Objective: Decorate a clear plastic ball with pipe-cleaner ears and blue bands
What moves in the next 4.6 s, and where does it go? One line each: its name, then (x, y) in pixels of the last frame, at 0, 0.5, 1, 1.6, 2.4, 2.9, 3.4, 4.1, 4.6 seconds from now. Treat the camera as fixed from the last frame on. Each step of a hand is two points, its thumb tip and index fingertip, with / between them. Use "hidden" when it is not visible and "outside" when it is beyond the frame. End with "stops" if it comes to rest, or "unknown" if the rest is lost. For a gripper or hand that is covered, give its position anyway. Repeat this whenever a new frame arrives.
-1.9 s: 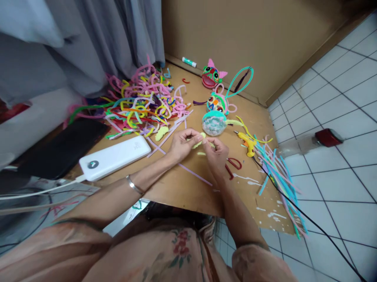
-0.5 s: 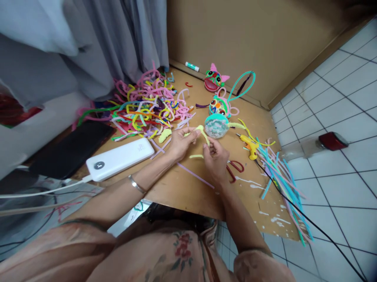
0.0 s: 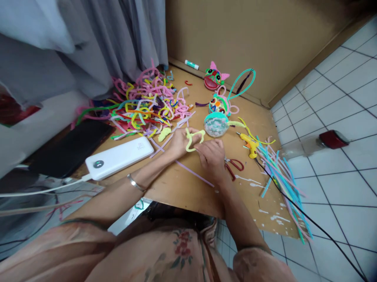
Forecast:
pale yellow pipe-cleaner ear: (196, 135) (206, 146) (202, 138) (201, 143) (206, 144) (210, 152) (211, 162) (208, 144) (200, 135)
red-handled scissors: (233, 166) (233, 166) (233, 166) (233, 166) (230, 166) (227, 173) (224, 179) (234, 174) (234, 174)
thin pale yellow pipe-cleaner offcut: hidden hidden hidden hidden (213, 132) (219, 141) (218, 156) hidden hidden
left hand: (205, 136)/(199, 138) (214, 150)/(210, 150) (210, 141)/(205, 142) (209, 141)/(206, 146) (208, 143)/(208, 146) (213, 154)/(212, 156) (214, 163)/(213, 166) (212, 145)/(210, 145) (205, 134)/(203, 134)
right hand: (199, 148)/(191, 149) (213, 137)/(215, 140) (214, 139)/(210, 139) (209, 141)/(208, 144) (231, 169)/(228, 161) (221, 175)/(214, 169) (213, 173)/(211, 174) (215, 151)/(214, 146) (205, 134)/(205, 136)

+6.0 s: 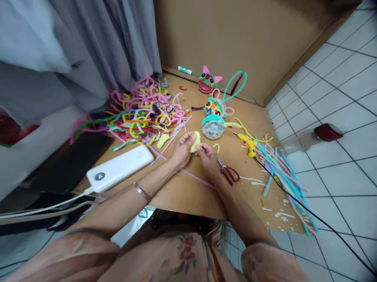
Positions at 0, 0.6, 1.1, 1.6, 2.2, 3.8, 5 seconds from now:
pale yellow pipe-cleaner ear: (196, 141) (200, 141) (211, 134) (204, 109) (204, 112) (204, 115) (207, 131)
left hand: (199, 136)/(195, 139) (201, 135)/(198, 138) (215, 143)/(208, 140) (209, 116)/(202, 118) (210, 117)/(203, 120) (209, 119)/(205, 123) (217, 140)/(207, 141)
right hand: (196, 146)/(195, 153) (203, 144)/(202, 151) (214, 139)/(210, 144) (225, 133)/(228, 130) (215, 133)/(220, 126) unknown

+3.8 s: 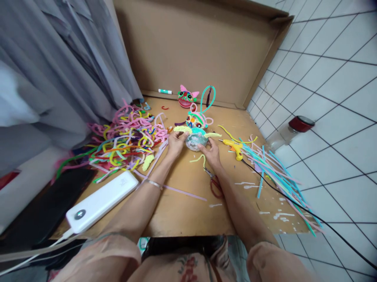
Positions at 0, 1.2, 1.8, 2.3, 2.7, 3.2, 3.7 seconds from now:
pale yellow pipe-cleaner ear: (183, 129) (187, 145) (188, 147) (187, 145) (192, 134) (191, 130) (192, 130)
left hand: (189, 132)/(187, 136) (196, 152)/(189, 154) (193, 147)/(187, 156) (193, 148)/(188, 155) (197, 135)/(196, 134) (198, 133)/(198, 129) (198, 133)/(198, 135)

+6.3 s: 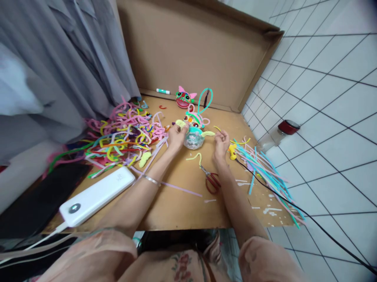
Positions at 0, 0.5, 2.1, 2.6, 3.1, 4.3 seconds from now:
pale yellow pipe-cleaner ear: (181, 124) (196, 127) hidden (182, 135) (182, 136) (187, 138)
left hand: (187, 123)/(188, 123) (198, 129)/(201, 129) unknown
right hand: (216, 134)/(220, 130) (204, 132)/(204, 135) (194, 140)/(194, 138) (187, 137)/(188, 137) (186, 139)/(187, 139) (191, 139)/(191, 141)

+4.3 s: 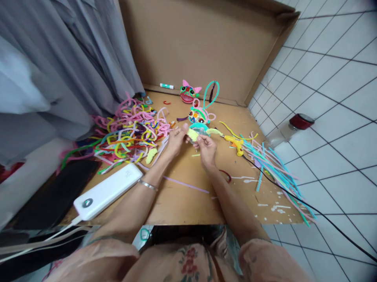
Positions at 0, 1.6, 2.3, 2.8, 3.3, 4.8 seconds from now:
pale yellow pipe-cleaner ear: (193, 135) (187, 125) (185, 126) (184, 126) (181, 125) (194, 133)
left hand: (189, 124)/(189, 136) (191, 129)/(188, 133) (192, 130)/(187, 135) (190, 129)/(185, 136) (188, 127)/(184, 133) (194, 132)/(193, 139)
right hand: (197, 135)/(197, 137) (204, 135)/(207, 128) (201, 135)/(207, 128) (200, 136)/(205, 127) (204, 135)/(208, 128) (201, 135)/(196, 134)

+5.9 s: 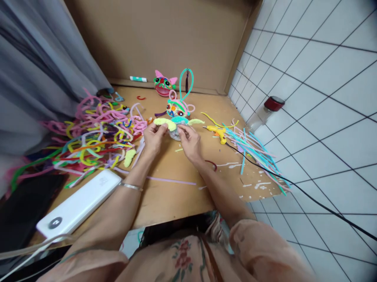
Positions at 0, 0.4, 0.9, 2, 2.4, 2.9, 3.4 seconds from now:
yellow hot glue gun: (219, 133) (216, 130) (229, 116) (198, 126) stops
right hand: (180, 129)/(176, 127) (214, 132)/(223, 132) (221, 124)/(228, 124) (197, 134)/(200, 134) stops

